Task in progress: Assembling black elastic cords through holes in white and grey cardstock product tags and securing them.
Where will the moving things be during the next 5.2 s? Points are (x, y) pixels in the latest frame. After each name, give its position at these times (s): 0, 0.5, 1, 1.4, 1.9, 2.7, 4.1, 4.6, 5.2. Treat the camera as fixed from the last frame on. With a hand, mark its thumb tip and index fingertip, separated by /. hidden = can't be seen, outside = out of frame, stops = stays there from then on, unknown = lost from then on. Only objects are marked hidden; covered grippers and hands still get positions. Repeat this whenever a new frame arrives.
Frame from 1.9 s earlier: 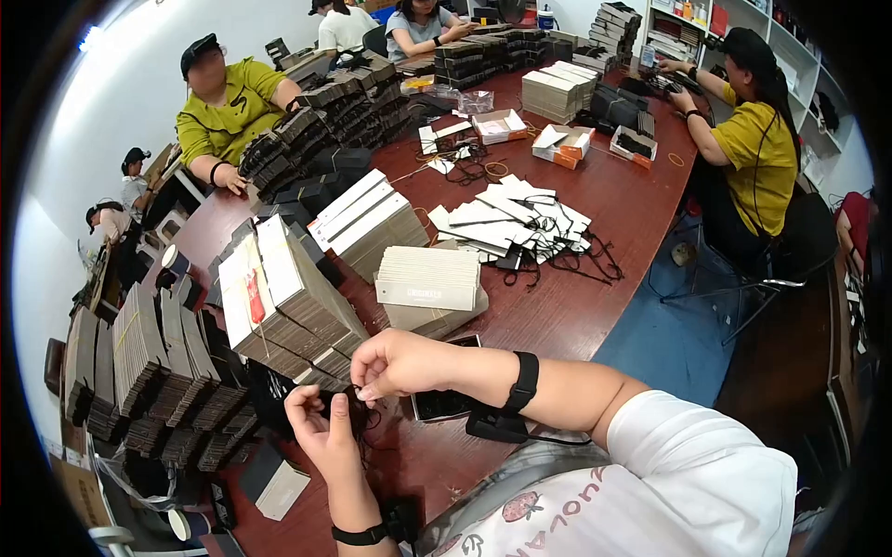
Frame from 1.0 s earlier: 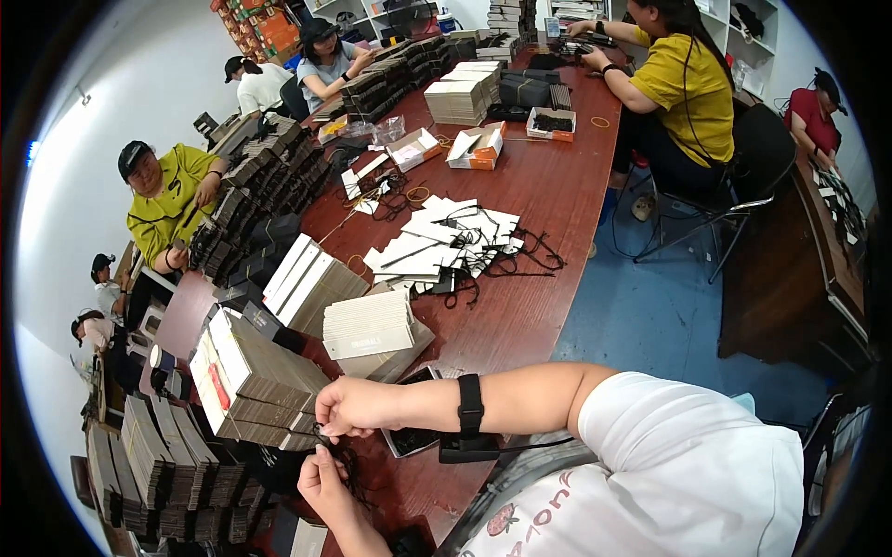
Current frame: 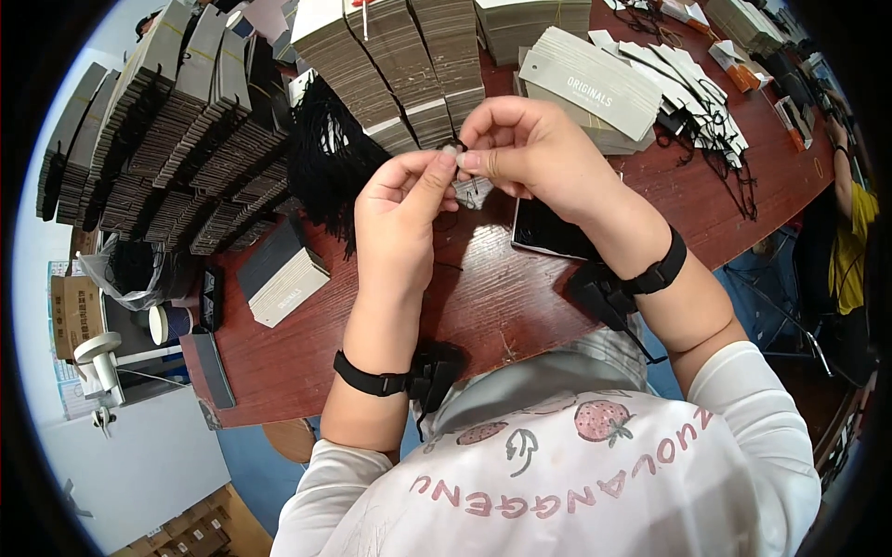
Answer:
black elastic cord: (457, 150) (454, 169) (456, 160) (430, 164) (459, 137) (459, 140) (455, 155) (438, 161) (424, 155)
left hand: (444, 157)/(450, 155) (431, 158)/(435, 160) (447, 172)/(446, 160) (426, 182)/(429, 180) (455, 169)/(452, 162) (426, 155)/(440, 148) (435, 154)/(458, 162) (416, 156)/(422, 184) (346, 164)/(362, 191)
right hand: (463, 161)/(466, 155) (463, 152)/(462, 151) (467, 159)/(475, 151) (446, 171)/(454, 159) (475, 151)/(479, 140) (489, 125)/(493, 95) (477, 155)/(473, 150) (468, 165)/(472, 164) (481, 141)/(486, 139)

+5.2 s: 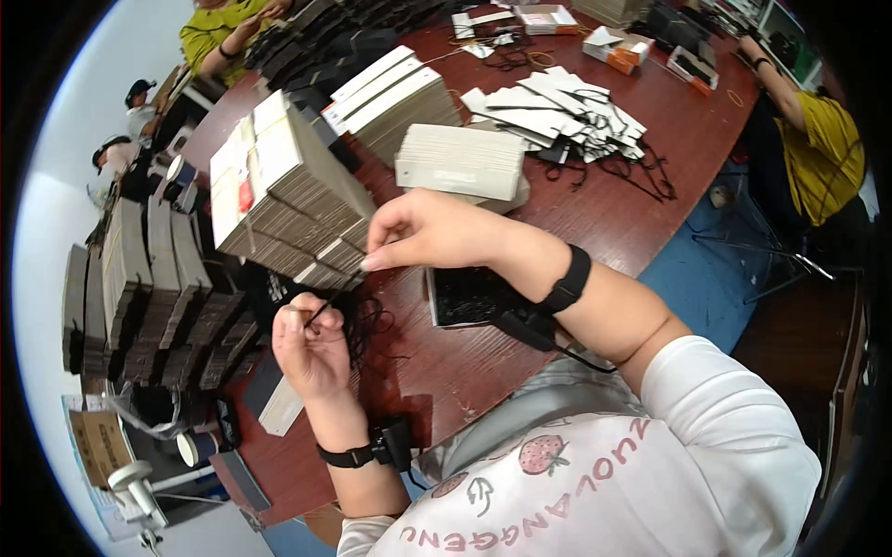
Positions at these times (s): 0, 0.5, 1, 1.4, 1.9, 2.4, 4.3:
black elastic cord: (336, 294) (393, 311) (391, 311) (388, 311) (374, 291) (360, 272) (304, 333)
grey ORIGINALS card tag: (457, 177) (457, 177) (457, 177) (418, 177) (465, 150) (298, 214) (303, 250)
left hand: (286, 317)/(304, 332) (371, 322)/(416, 317) (369, 302)/(399, 314) (372, 292)/(389, 305) (387, 268)/(408, 278) (354, 280)/(373, 288) (296, 346)/(289, 325)
right hand: (372, 269)/(378, 262) (386, 305)/(394, 292) (390, 319)/(394, 303) (434, 209)/(437, 170) (489, 150)/(491, 132) (316, 213)/(323, 210) (338, 259)/(337, 251)

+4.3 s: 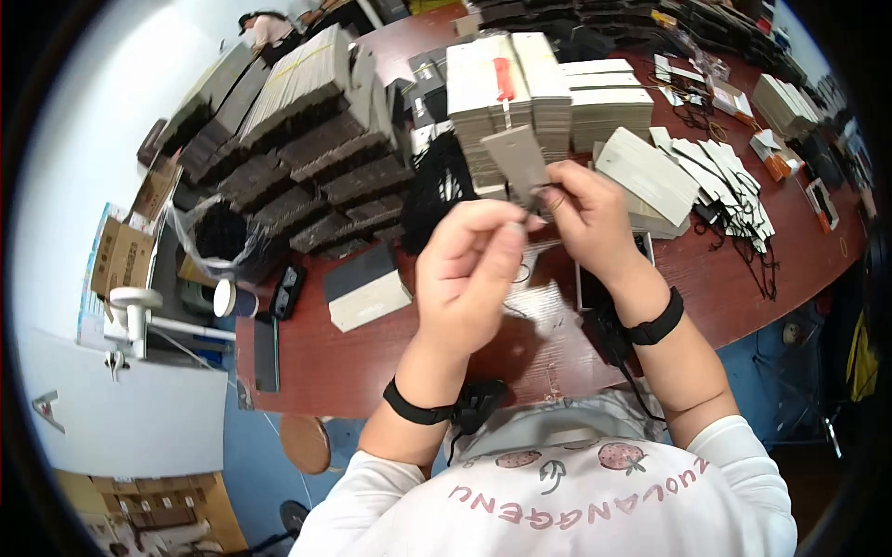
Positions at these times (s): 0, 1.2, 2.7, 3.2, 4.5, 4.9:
black elastic cord: (530, 223) hidden hidden hidden (340, 275) (386, 331)
grey ORIGINALS card tag: (519, 164) (633, 244) (646, 182) stops
stack of black card tags: (360, 272) (360, 272) (354, 276) (353, 264) (459, 333) (450, 332)
small stack of grey card tags: (369, 302) (371, 298) (378, 316) (380, 317) (366, 287) (366, 287)
left hand: (511, 230)/(519, 208) (349, 301)/(341, 277) (364, 331)/(358, 305) (366, 331)/(359, 311) (336, 266)/(332, 259) (406, 360)/(405, 303)
right hand: (543, 190)/(545, 184) (661, 252)/(660, 240) (379, 277)/(362, 260) (383, 272)/(380, 246) (497, 324)/(481, 309) (490, 330)/(469, 317)

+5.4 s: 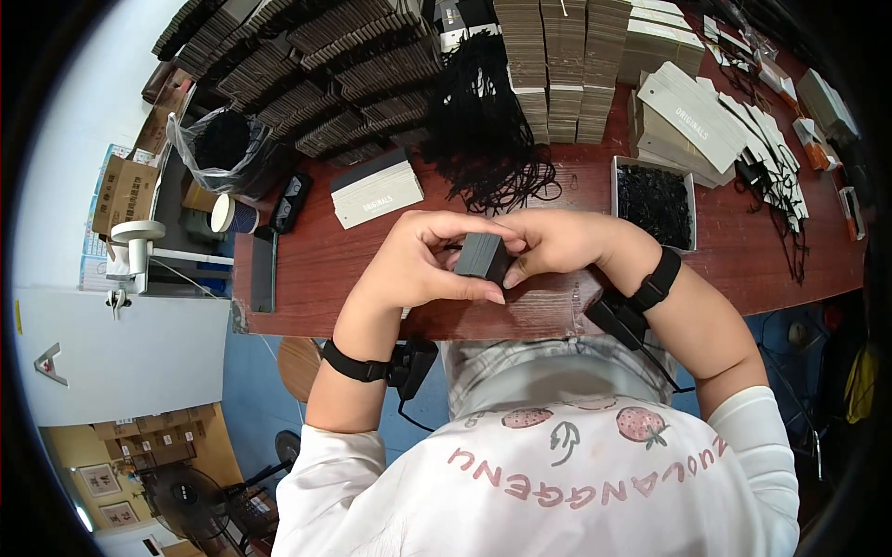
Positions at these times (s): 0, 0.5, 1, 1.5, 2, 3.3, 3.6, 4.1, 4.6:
black elastic cord: (433, 208) (477, 178) (521, 149) (540, 163) (539, 162) (540, 173) (540, 166) (543, 171) (549, 175)
grey ORIGINALS card tag: (686, 121) (686, 121) (686, 121) (686, 121) (686, 121) (674, 108) (676, 95) (673, 99) (601, 71)
stack of black card tags: (481, 259) (476, 252) (597, 72) (572, 68) (572, 49) (559, 48) stops
left hand: (495, 303)/(510, 240) (493, 295)/(506, 240) (533, 116)/(523, 101) (537, 131)/(541, 151) (538, 135)/(539, 153) (530, 140)/(529, 159) (526, 136)/(524, 157) (540, 135)/(540, 154) (550, 147)/(549, 165)
right hand: (509, 288)/(472, 259) (505, 283)/(484, 261) (594, 94)/(576, 68) (562, 84)/(565, 65) (564, 59)/(595, 55) (698, 136)/(701, 125) (694, 126)/(695, 115) (698, 119)/(696, 109) (608, 77)/(620, 69)

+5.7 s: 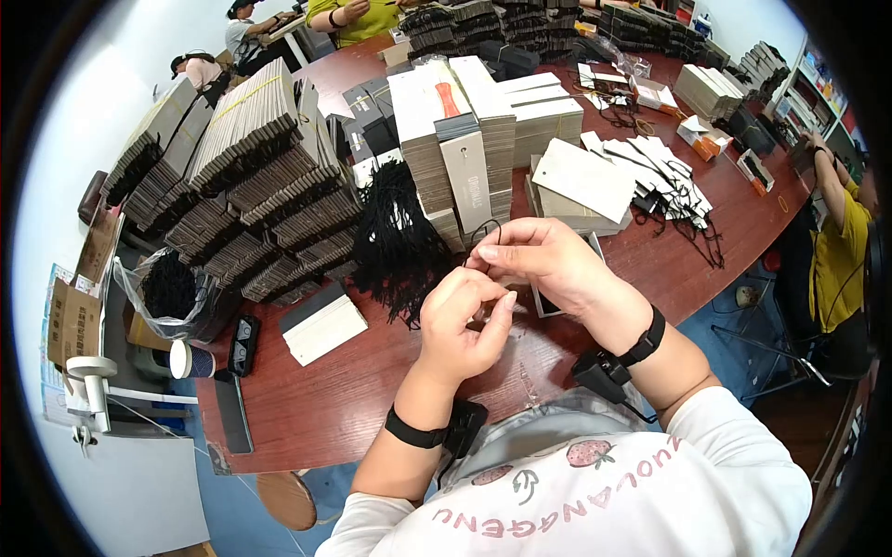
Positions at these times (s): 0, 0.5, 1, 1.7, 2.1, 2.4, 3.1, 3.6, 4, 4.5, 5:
black elastic cord: (481, 240) (473, 206) (463, 203) (455, 227) (454, 231) (452, 234) (467, 230) (480, 214) (501, 221) (517, 201) (527, 204)
grey ORIGINALS card tag: (468, 181) (468, 181) (468, 181) (483, 169) (481, 172) (484, 187) (464, 245) (467, 249) (503, 256) (514, 266) (490, 259)
single black card tag: hidden hidden hidden (471, 191) (482, 175) (481, 181) (464, 241) (467, 244) (514, 262) (518, 266) (497, 257)
left hand: (506, 298)/(504, 296) (469, 262)/(484, 263) (465, 252)/(473, 251) (459, 254)/(465, 256) (460, 255)/(467, 256) (456, 254)/(467, 255) (466, 270)/(472, 255) (465, 272)/(472, 254) (475, 251)/(465, 230) (511, 229)/(490, 189) (511, 271)/(493, 229)
right hand: (490, 248)/(477, 252) (472, 160)/(470, 149) (486, 156)/(488, 140) (487, 187)/(505, 160) (510, 190)/(521, 183) (527, 197)/(528, 187) (472, 182)/(479, 193) (508, 179)/(463, 171) (513, 211)/(484, 196) (521, 207)/(507, 206) (559, 169)/(545, 164)

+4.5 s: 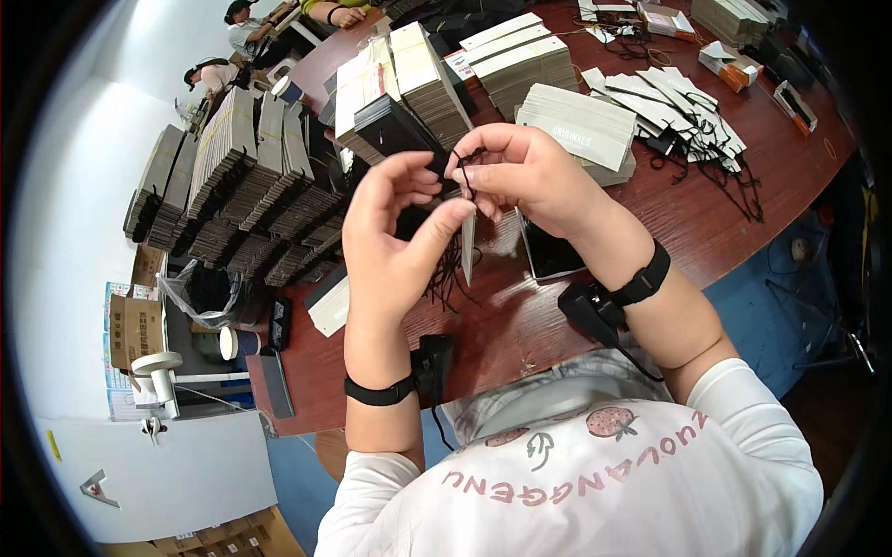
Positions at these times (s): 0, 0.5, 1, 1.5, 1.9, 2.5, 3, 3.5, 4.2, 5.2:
black elastic cord: (463, 170) (475, 171) (469, 192) (456, 211) (450, 209) (514, 177) hidden hidden hidden hidden
grey ORIGINALS card tag: (468, 240) (462, 229) (463, 227) (447, 237) (436, 234) (478, 225) (676, 103) hidden hidden hidden
left hand: (458, 201)/(432, 163) (488, 238)/(466, 196) (481, 236)/(461, 194) (483, 241)/(463, 201) (473, 234)/(440, 197) (485, 244)/(456, 194) (443, 225)/(437, 207) (332, 267)/(329, 262) (393, 261)/(390, 276) (350, 202)/(364, 194)
right hand: (466, 176)/(454, 176) (508, 124)/(485, 124) (481, 160)/(469, 157) (456, 213)/(491, 229) (465, 199)/(502, 202) (493, 201)/(515, 197) (689, 87)/(705, 103) (503, 131)/(513, 127) (481, 187)/(491, 182) (497, 304)/(487, 307)

